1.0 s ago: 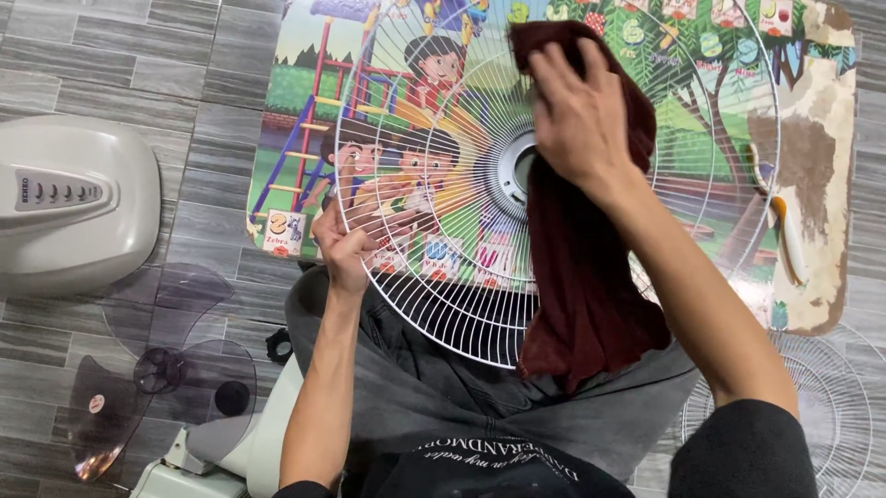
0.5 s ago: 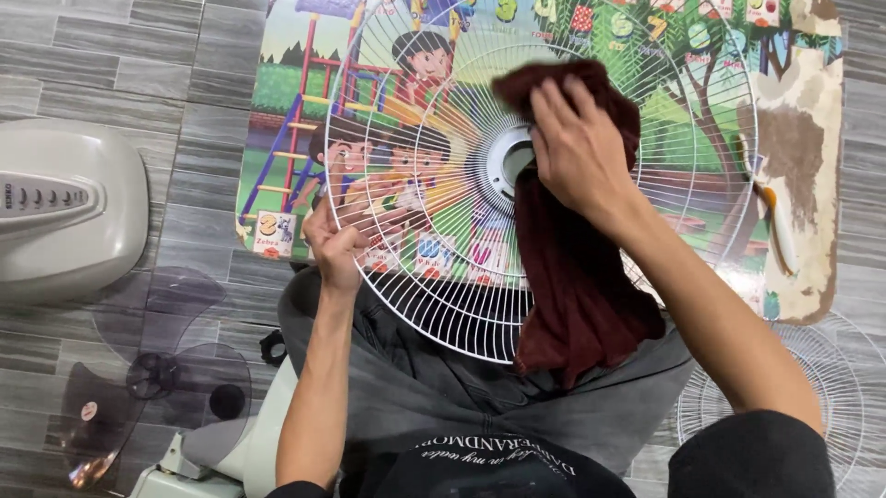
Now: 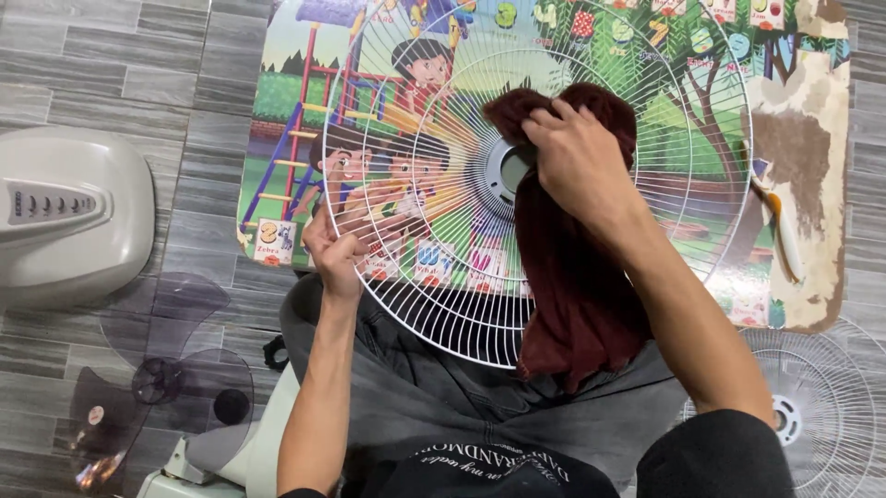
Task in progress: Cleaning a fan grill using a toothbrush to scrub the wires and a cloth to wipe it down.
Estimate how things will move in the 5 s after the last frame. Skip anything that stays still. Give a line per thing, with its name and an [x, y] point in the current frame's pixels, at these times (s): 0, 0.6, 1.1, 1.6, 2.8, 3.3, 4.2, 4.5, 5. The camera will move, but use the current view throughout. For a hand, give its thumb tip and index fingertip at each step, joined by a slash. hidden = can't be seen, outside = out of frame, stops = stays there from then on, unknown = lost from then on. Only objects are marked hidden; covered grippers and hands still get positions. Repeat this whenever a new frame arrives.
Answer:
dark maroon cloth: [577, 238] [577, 246] [573, 243] [575, 240] [577, 248] [582, 250] [584, 260] [588, 236] [590, 243]
left hand: [357, 250]/[341, 176] [358, 252]/[353, 197] [351, 256]/[337, 182] [352, 257]/[333, 194] [353, 256]/[337, 197] [354, 257]/[337, 191] [348, 261]/[332, 204] [347, 256]/[328, 194] [348, 256]/[329, 186]
right hand: [534, 143]/[532, 118] [516, 159]/[545, 116] [503, 171]/[537, 125] [505, 184]/[538, 134] [501, 196]/[545, 149] [509, 216]/[543, 134] [519, 225]/[545, 161] [526, 196]/[574, 115] [525, 221]/[545, 149]

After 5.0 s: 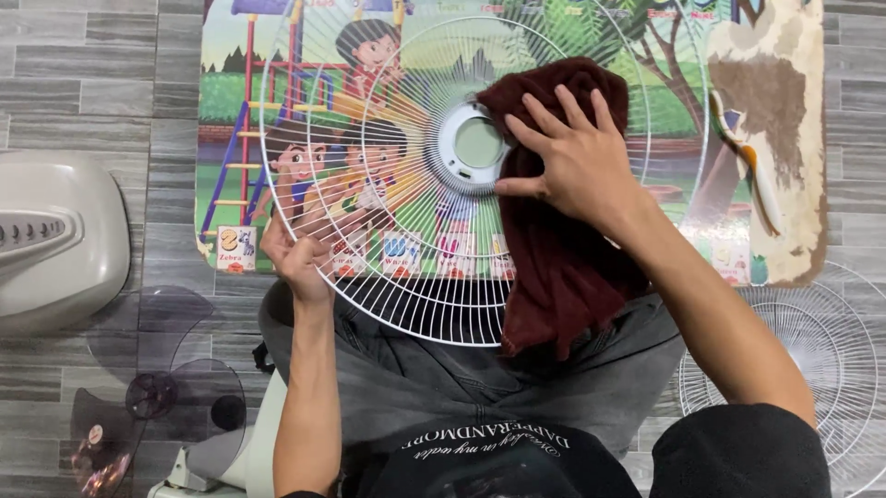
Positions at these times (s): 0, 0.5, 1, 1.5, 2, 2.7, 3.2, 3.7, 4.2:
white wire fan grill: [479, 140] [479, 137] [477, 138] [470, 134] [467, 125] [476, 134] [489, 128] [474, 125] [476, 124]
dark maroon cloth: [566, 210] [576, 205] [568, 213] [566, 203] [562, 171] [574, 233] [504, 268] [471, 234] [564, 250]
left hand: [319, 247]/[290, 177] [317, 237]/[284, 177] [317, 244]/[287, 182] [319, 248]/[283, 179] [320, 250]/[280, 178] [321, 248]/[286, 176] [329, 241]/[307, 188] [333, 241]/[299, 178] [333, 237]/[298, 171]
right hand: [497, 194]/[513, 116] [506, 182]/[540, 102] [488, 199]/[534, 121] [502, 182]/[534, 99] [464, 114]/[505, 24] [547, 202]/[576, 171] [471, 263]/[459, 244] [411, 234]/[387, 206] [554, 232]/[571, 224]

